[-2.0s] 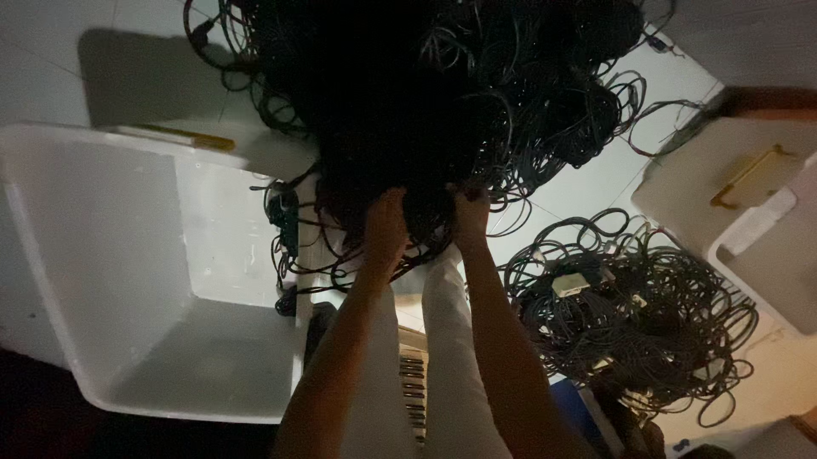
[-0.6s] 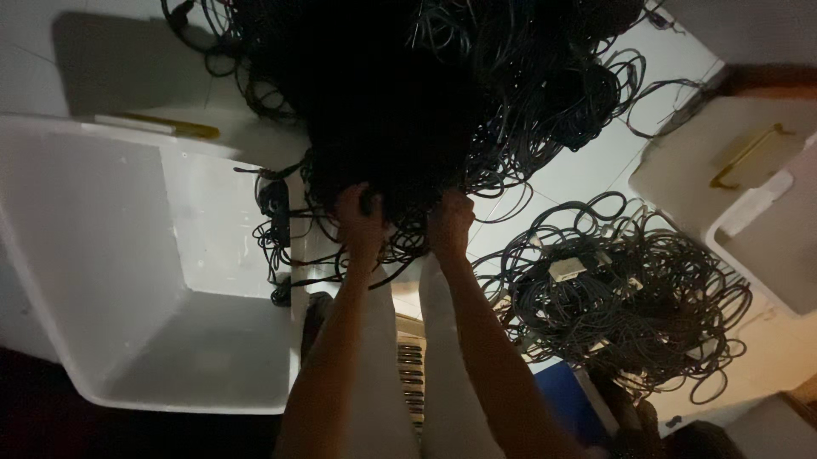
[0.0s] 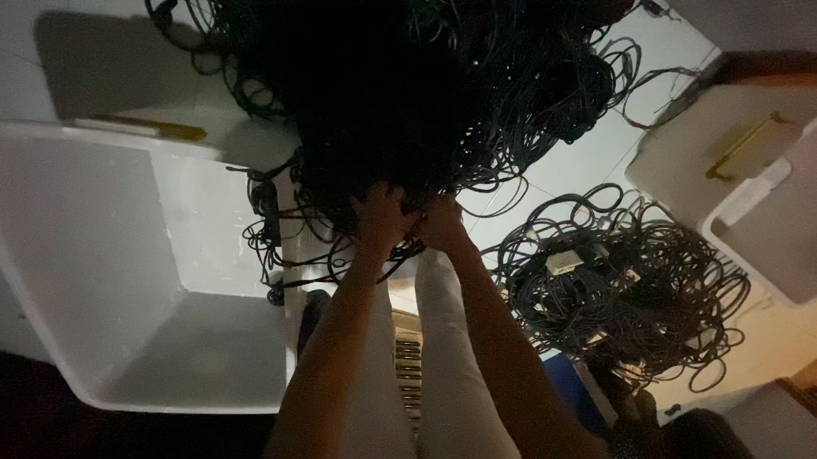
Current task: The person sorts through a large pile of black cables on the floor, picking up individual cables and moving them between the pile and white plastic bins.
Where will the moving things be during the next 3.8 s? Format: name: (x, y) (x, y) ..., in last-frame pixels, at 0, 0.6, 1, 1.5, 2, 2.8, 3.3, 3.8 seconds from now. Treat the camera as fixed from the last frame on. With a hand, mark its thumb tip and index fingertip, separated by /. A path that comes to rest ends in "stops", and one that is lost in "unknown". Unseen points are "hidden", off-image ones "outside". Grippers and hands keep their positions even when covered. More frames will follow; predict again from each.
left hand: (419, 212)/(398, 182) (379, 196)/(373, 198) (379, 191)/(377, 189) (402, 193)/(401, 188) (417, 227)/(414, 215) (430, 225)/(411, 209) (385, 182)/(384, 199) (392, 175)/(392, 185)
right hand: (411, 214)/(420, 207) (439, 194)/(443, 178) (429, 198)/(433, 176) (426, 204)/(430, 185) (418, 204)/(427, 176) (396, 189)/(406, 173) (443, 205)/(434, 216) (422, 225)/(414, 228)

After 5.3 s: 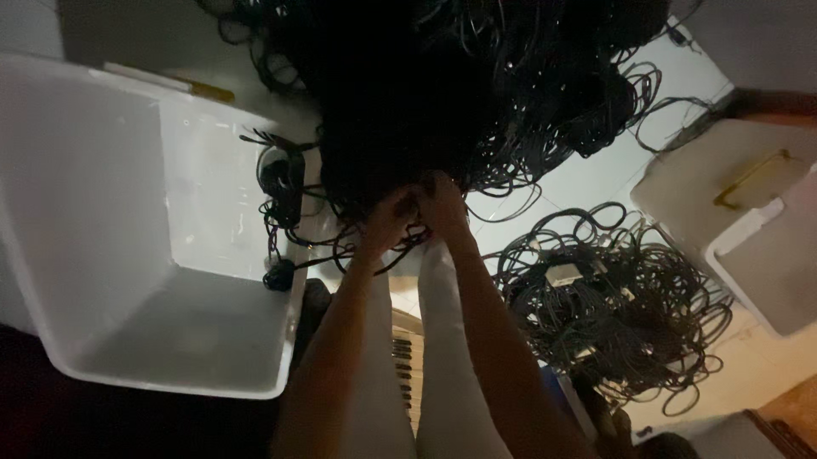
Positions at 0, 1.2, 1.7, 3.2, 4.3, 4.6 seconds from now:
large tangle of black cables: (416, 102) (427, 87) (419, 87) (418, 79) (402, 76) (401, 78)
left hand: (418, 206)/(418, 189) (428, 205)/(418, 176) (403, 150)/(397, 134) (404, 182)/(380, 152) (427, 221)/(417, 204) (392, 153)/(377, 151)
right hand: (419, 188)/(426, 182) (459, 183)/(458, 194) (428, 226)/(432, 221) (444, 213)/(433, 216) (401, 181)/(405, 173) (400, 198)/(404, 189)

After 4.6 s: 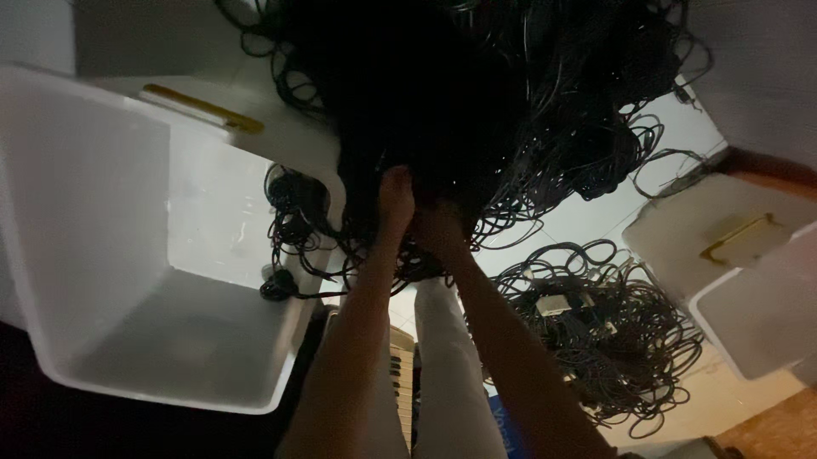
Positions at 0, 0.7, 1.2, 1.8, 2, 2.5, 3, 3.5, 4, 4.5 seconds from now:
large tangle of black cables: (437, 112) (439, 116) (451, 102) (476, 97) (476, 97) (446, 114) (430, 129) (436, 118) (449, 108) (465, 101)
left hand: (412, 179)/(395, 174) (389, 187)/(383, 188) (431, 253)/(427, 240) (463, 339)/(463, 324) (468, 350)/(472, 338) (379, 237)/(379, 222) (388, 232)/(363, 203) (430, 273)/(430, 256) (411, 212)/(395, 199) (378, 188)/(377, 203)
right hand: (417, 225)/(422, 217) (424, 233)/(433, 230) (414, 253)/(421, 223) (422, 301)/(428, 268) (451, 300)/(455, 266) (445, 269)/(442, 257) (464, 231)/(465, 212) (429, 223)/(430, 219) (433, 230)/(433, 231) (501, 210)/(504, 218)

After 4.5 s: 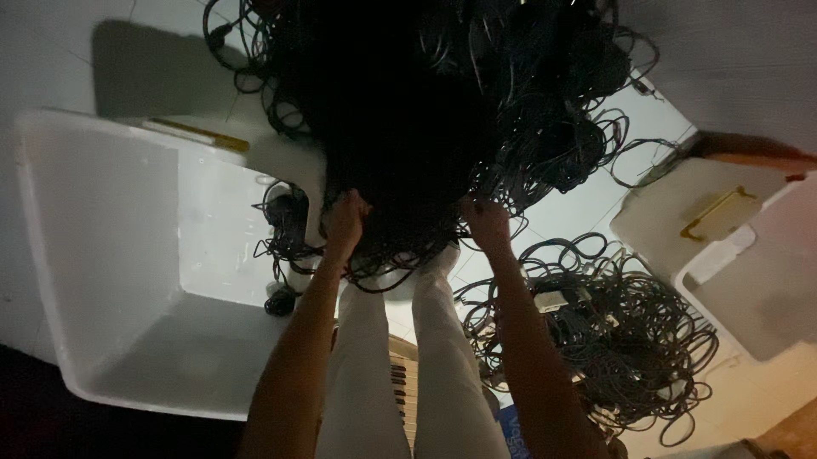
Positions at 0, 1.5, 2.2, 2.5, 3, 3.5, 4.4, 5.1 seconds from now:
large tangle of black cables: (419, 108) (410, 118) (413, 108) (434, 89) (455, 78) (430, 95) (410, 108) (416, 89)
left hand: (356, 193)/(358, 207) (396, 221)/(383, 210) (397, 204)/(380, 206) (356, 159)/(348, 176) (392, 162)/(366, 139) (401, 184)/(404, 167) (363, 170)/(365, 161) (366, 179)/(367, 178)
right hand: (464, 200)/(470, 208) (393, 230)/(411, 205) (436, 206)/(447, 197) (521, 183)/(524, 170) (527, 139)/(540, 123) (403, 199)/(419, 166) (457, 181)/(460, 169) (407, 203)/(417, 180)

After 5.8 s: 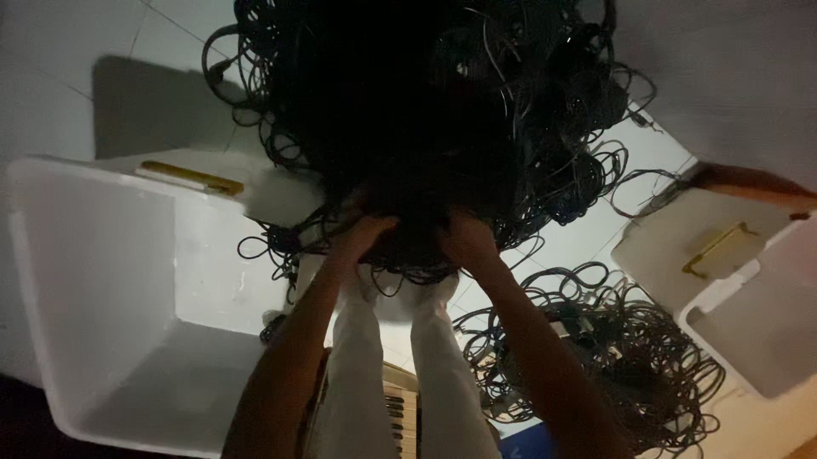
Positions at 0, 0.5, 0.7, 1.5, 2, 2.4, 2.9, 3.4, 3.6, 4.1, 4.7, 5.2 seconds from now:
large tangle of black cables: (419, 128) (428, 124) (431, 130) (434, 130) (437, 130) (430, 133) (411, 133) (416, 135) (419, 132) (421, 136) (422, 143) (415, 147)
left hand: (378, 209)/(385, 213) (393, 225)/(367, 214) (407, 223)/(393, 223) (416, 211)/(411, 209) (359, 185)/(364, 204) (408, 203)/(377, 181) (396, 209)/(387, 197) (380, 204)/(371, 210) (380, 204)/(363, 195) (403, 241)/(392, 239) (408, 257)/(410, 253) (399, 249)/(391, 236)
right hand: (438, 228)/(447, 209) (449, 223)/(452, 207) (457, 236)/(461, 224) (466, 205)/(471, 196) (495, 202)/(503, 199) (474, 218)/(479, 203) (416, 228)/(424, 206) (443, 250)/(445, 223) (458, 246)/(458, 228) (445, 223)/(440, 205) (412, 242)/(418, 213) (418, 245)/(421, 222)

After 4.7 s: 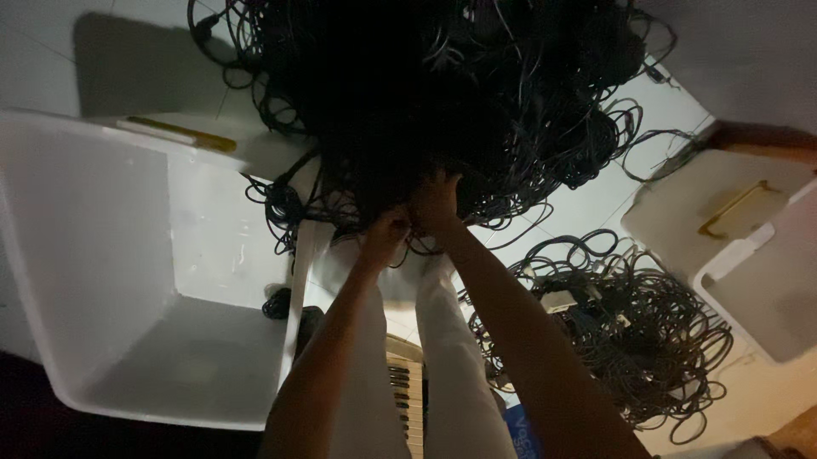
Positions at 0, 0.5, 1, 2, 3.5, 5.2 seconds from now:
left hand: (407, 225)/(409, 221) (399, 214)/(390, 202) (398, 235)/(389, 236) (388, 238)/(382, 223) (375, 243)/(378, 255) (383, 172)/(372, 182)
right hand: (411, 209)/(417, 179) (418, 211)/(421, 188) (416, 224)/(418, 206) (422, 244)/(422, 235) (405, 247)/(411, 244) (402, 242)/(397, 232)

